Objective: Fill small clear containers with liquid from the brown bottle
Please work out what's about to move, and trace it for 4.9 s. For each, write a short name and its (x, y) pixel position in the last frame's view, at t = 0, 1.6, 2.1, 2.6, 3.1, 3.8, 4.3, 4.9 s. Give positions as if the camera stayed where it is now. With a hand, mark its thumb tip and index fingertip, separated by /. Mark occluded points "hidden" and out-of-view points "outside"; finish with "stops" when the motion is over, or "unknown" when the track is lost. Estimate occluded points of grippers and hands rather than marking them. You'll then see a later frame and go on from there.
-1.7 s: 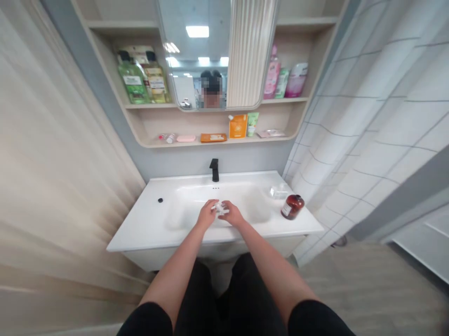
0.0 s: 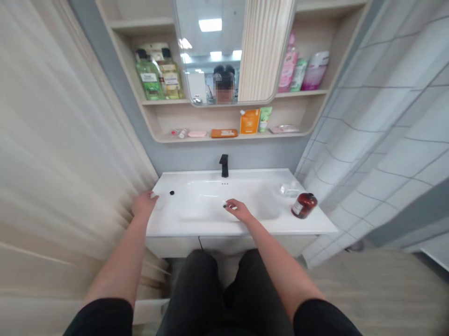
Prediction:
clear plastic pump bottle: (289, 190) (282, 185) (227, 211) (220, 204) (223, 208) stops
white pump cap with tube: (293, 185) hidden (227, 203) (220, 200) (223, 204) stops
left hand: (158, 196)/(153, 193) (204, 214)/(201, 216) (229, 223)/(225, 201) (220, 213)/(216, 201) (222, 216)/(222, 201) (226, 215)/(221, 205) stops
right hand: (227, 208)/(226, 203) (283, 179)/(282, 179) (232, 207)/(228, 203) (224, 214)/(226, 199) (222, 219)/(223, 208) stops

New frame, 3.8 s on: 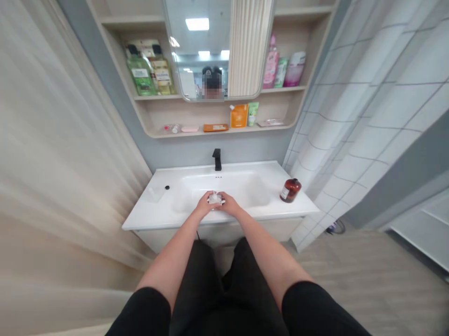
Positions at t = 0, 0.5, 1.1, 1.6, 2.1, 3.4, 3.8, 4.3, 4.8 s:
white pump cap with tube: (215, 196) (215, 198) (215, 197) (214, 196) (213, 191) (155, 208) stops
left hand: (220, 205)/(216, 196) (219, 205)/(214, 196) (219, 205)/(214, 196) (219, 204)/(214, 194) (216, 195)/(218, 188) (159, 206)/(154, 208) (194, 208)/(190, 196) (219, 208)/(214, 198) unknown
right hand: (215, 210)/(216, 197) (215, 208)/(216, 198) (215, 209)/(217, 197) (215, 209)/(216, 197) (214, 209)/(217, 197) (215, 209)/(218, 197) (214, 209)/(217, 197) (215, 208)/(217, 195) (251, 194)/(253, 194)

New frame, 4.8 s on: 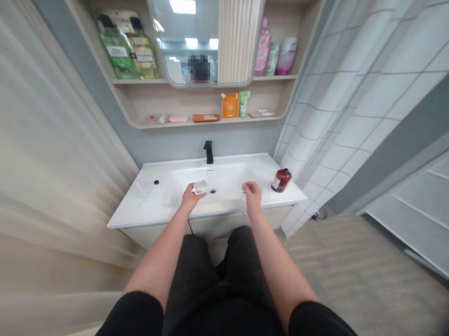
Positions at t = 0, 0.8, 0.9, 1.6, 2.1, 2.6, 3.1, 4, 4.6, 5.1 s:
clear plastic pump bottle: (205, 190) (199, 187) (199, 186) (196, 187) (195, 188) (196, 188) (197, 188) (198, 188) (199, 183) (200, 182)
brown bottle with white label: (281, 180) (262, 178) (253, 179) (215, 188) (213, 189) stops
right hand: (244, 184)/(246, 184) (253, 183)/(262, 177) (245, 185)/(253, 178) (213, 197)/(215, 185) stops

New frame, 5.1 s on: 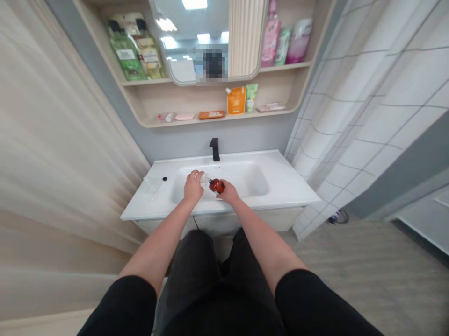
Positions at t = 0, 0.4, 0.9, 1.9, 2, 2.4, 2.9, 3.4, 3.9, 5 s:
clear plastic pump bottle: (204, 179) (204, 177) (205, 177) (205, 175) (206, 175) (206, 175) (206, 174) (207, 173) (209, 172) (215, 165)
left hand: (196, 186)/(204, 173) (197, 185)/(205, 172) (198, 184)/(207, 170) (198, 182)/(208, 170) (198, 182)/(208, 170) (198, 182)/(209, 170) (199, 181)/(209, 169) (199, 179)/(210, 169) (201, 177)/(213, 168) (213, 171)/(222, 167)

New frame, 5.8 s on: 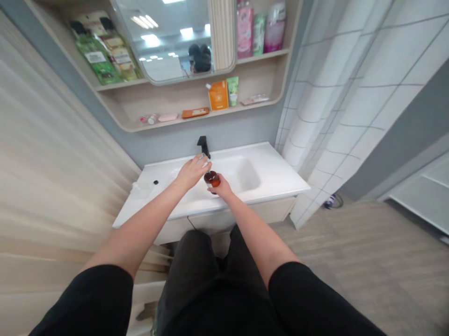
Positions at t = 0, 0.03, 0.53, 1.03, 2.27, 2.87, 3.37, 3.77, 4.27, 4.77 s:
clear plastic pump bottle: (203, 163) (203, 163) (190, 176) (185, 187) (187, 188) (194, 191) (201, 189) stops
brown bottle with white label: (213, 180) (213, 180) (212, 181) (215, 179) (273, 167) stops
white pump cap with tube: (144, 203) (144, 203) (144, 203) (144, 203) (144, 203) (144, 203) (144, 203) (144, 201) (180, 185) (194, 182)
left hand: (202, 170)/(211, 166) (201, 170)/(211, 165) (194, 182)/(186, 173) (191, 190)/(181, 189) (193, 192)/(184, 188) (197, 197)/(191, 186) (170, 193)/(167, 189) (149, 203)/(144, 200) (184, 186)/(183, 183) (195, 186)/(196, 180)
right hand: (207, 189)/(212, 176) (207, 189)/(212, 176) (208, 189)/(212, 176) (210, 186)/(216, 175) (274, 171)/(285, 166) (197, 200)/(197, 183) (200, 197)/(203, 184) stops

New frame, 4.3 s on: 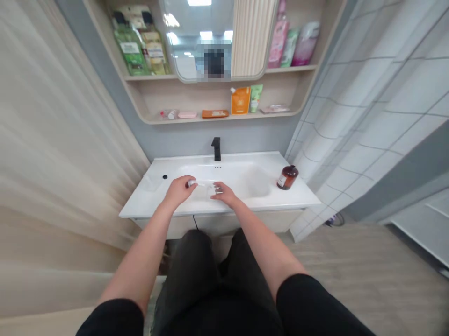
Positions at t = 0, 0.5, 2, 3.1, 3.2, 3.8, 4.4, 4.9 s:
white pump cap with tube: (192, 182) (206, 181) stops
left hand: (196, 183)/(196, 180) (207, 186)/(208, 180) (206, 185)/(206, 178) (206, 183)/(208, 179) (207, 183)/(208, 179) (208, 184)/(207, 179) (209, 186)/(205, 180) (211, 189)/(206, 180)

